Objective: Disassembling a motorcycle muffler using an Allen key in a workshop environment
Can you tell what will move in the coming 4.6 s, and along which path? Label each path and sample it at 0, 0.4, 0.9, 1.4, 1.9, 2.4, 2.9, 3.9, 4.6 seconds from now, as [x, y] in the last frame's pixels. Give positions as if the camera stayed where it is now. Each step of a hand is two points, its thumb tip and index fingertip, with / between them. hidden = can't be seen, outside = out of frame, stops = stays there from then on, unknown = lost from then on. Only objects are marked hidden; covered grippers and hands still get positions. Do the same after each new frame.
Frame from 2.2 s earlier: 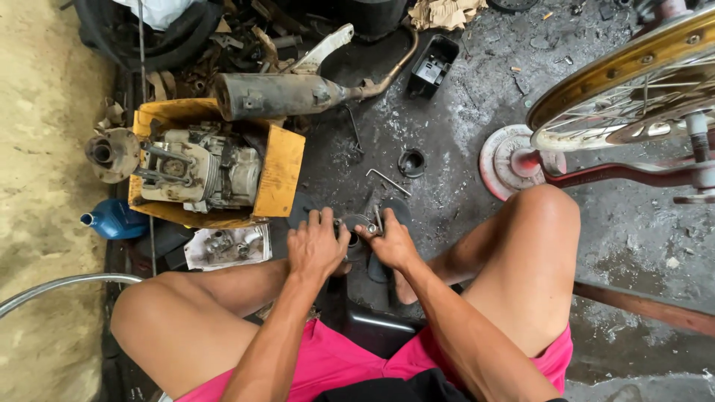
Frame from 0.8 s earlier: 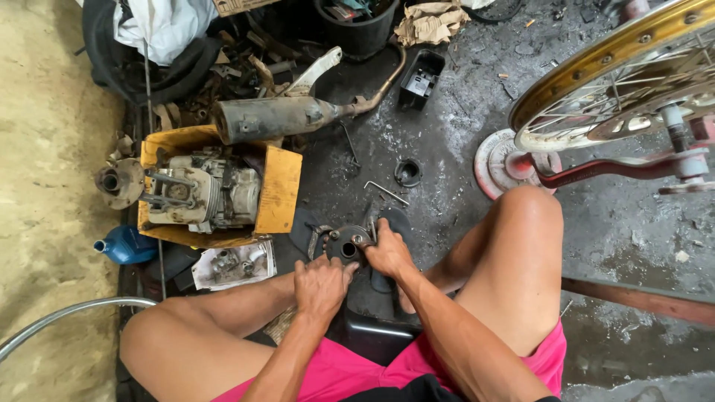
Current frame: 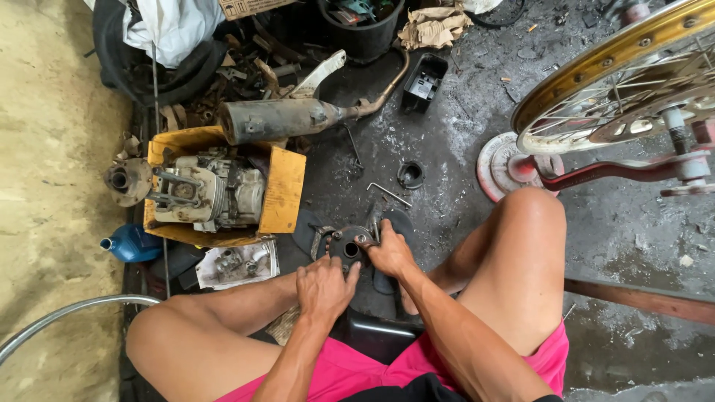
round dark metal muffler end piece: [351, 246] [351, 245] [351, 244] [350, 244] [350, 245] [346, 247] [347, 240] [366, 245] [367, 244]
metal multi-arm socket wrench: [372, 233] [372, 233] [373, 233] [373, 233] [372, 234] [384, 231] [387, 230] [401, 240] [395, 233]
left hand: [355, 265]/[337, 269] [354, 270]/[338, 265] [352, 270]/[337, 257] [352, 265]/[337, 268] [348, 260]/[338, 269] [357, 259]/[355, 250] [362, 260]/[361, 254] [379, 266]/[357, 225] [377, 259]/[362, 225]
right hand: [359, 241]/[374, 232] [358, 242]/[373, 233] [356, 242]/[373, 234] [357, 243]/[373, 233] [360, 242]/[374, 232] [358, 237]/[365, 240] [368, 231]/[369, 242] [387, 249]/[393, 261] [385, 248]/[382, 249]

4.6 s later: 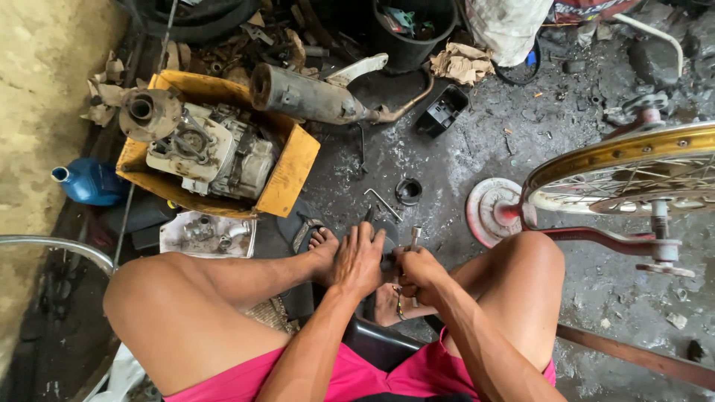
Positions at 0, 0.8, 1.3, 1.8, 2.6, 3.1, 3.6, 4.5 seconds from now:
round dark metal muffler end piece: [382, 252] [384, 253] [384, 249] [395, 247] [391, 248] [394, 246] [391, 249] [388, 248]
metal multi-arm socket wrench: [411, 248] [403, 260] [398, 270] [420, 281] [409, 252] [414, 254] [412, 269] [406, 264]
left hand: [387, 269]/[382, 232] [379, 263]/[383, 234] [385, 274]/[388, 246] [406, 265]/[404, 256] [399, 266]/[396, 261] [405, 268]/[403, 259] [406, 267]/[400, 261] [399, 272]/[398, 261]
right hand: [399, 260]/[393, 261] [399, 270]/[405, 270] [406, 249]/[404, 246] [423, 283]/[417, 268] [419, 273]/[403, 269] [409, 267]/[416, 259] [414, 277]/[430, 265] [408, 265]/[420, 269]

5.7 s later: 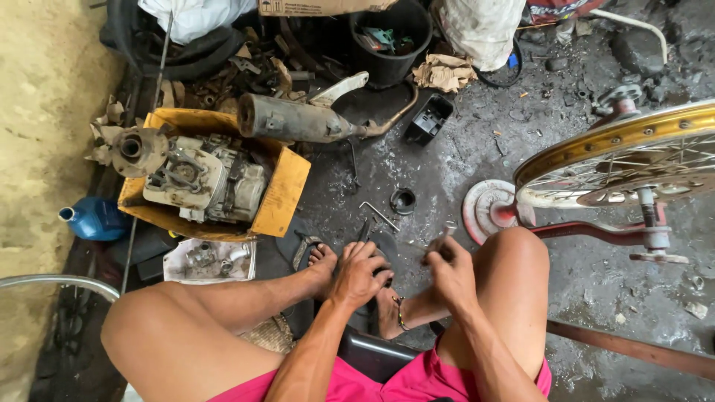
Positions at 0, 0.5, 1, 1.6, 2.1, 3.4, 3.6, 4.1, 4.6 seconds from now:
metal multi-arm socket wrench: [444, 243] [410, 253] [415, 260] [411, 261] [411, 263] stops
right hand: [426, 257]/[423, 254] [395, 258]/[393, 254] [400, 254]/[398, 250] [395, 253]/[395, 253] [397, 248]/[399, 252] stops

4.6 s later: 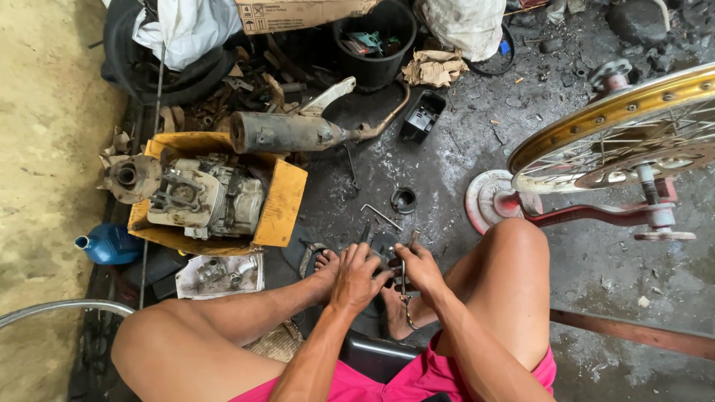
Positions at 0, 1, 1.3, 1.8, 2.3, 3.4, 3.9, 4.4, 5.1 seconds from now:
metal multi-arm socket wrench: [404, 268] [404, 269] [404, 269] [403, 269] [403, 267] [397, 256] [378, 243] [396, 245] [386, 249]
left hand: [390, 275]/[377, 271] [391, 279]/[385, 270] [389, 281]/[385, 270] [390, 281]/[383, 274] [391, 283]/[384, 265] [367, 241]/[367, 241] [330, 229]/[341, 232] [328, 220]/[311, 220] [358, 247]/[346, 258]
right hand: [391, 245]/[390, 253] [389, 245]/[389, 253] [383, 246]/[386, 253] [385, 245]/[386, 255] [386, 243]/[387, 254] [385, 263]/[388, 255] [361, 256]/[363, 241] [382, 258]/[385, 247] [376, 267]/[378, 254]

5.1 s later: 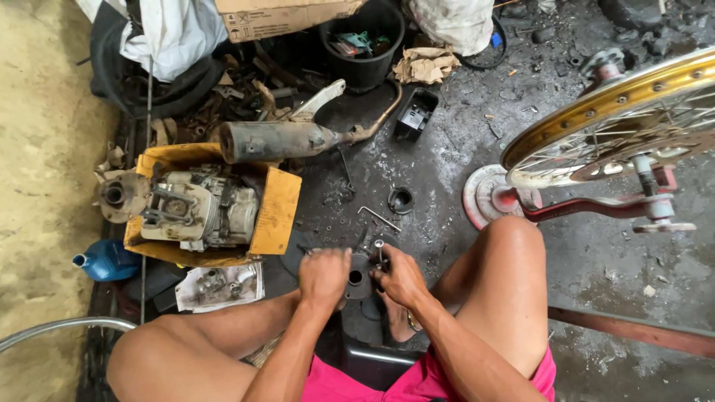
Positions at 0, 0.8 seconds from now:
left hand: [351, 254]/[341, 265] [352, 260]/[344, 250]

